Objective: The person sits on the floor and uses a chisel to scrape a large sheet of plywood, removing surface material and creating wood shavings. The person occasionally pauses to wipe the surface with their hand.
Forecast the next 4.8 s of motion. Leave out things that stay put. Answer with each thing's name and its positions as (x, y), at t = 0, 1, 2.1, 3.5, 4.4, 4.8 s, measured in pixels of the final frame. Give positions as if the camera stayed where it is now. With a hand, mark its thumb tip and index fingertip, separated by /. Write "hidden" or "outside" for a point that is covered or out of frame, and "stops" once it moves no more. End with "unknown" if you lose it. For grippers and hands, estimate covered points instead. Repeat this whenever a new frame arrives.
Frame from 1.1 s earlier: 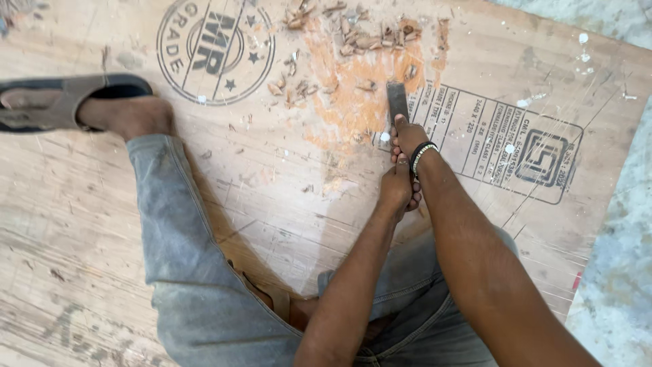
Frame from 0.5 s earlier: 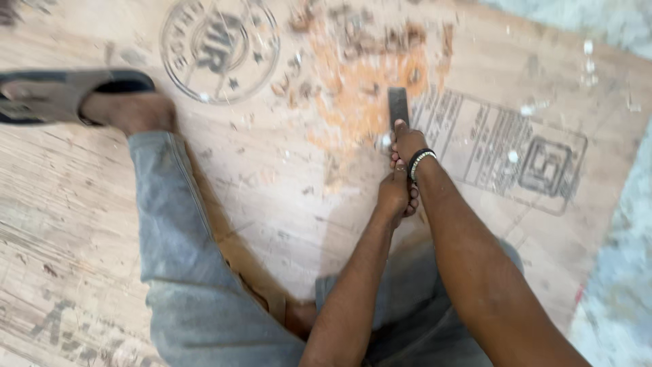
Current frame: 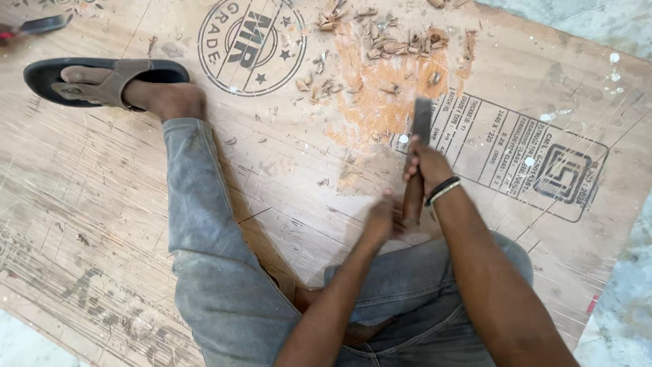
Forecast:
wooden-handled steel chisel: (417, 163) (437, 128) (382, 219) (379, 204) (381, 216) (384, 218)
left hand: (387, 188)/(403, 209) (391, 166)/(381, 167) (378, 238)/(387, 250) (375, 226)/(386, 244) (376, 232)/(385, 251) (378, 231)/(388, 249)
right hand: (414, 137)/(413, 150) (444, 104)/(439, 115) (378, 194)/(372, 206) (373, 181)/(370, 198) (376, 190)/(370, 205) (383, 190)/(376, 205)

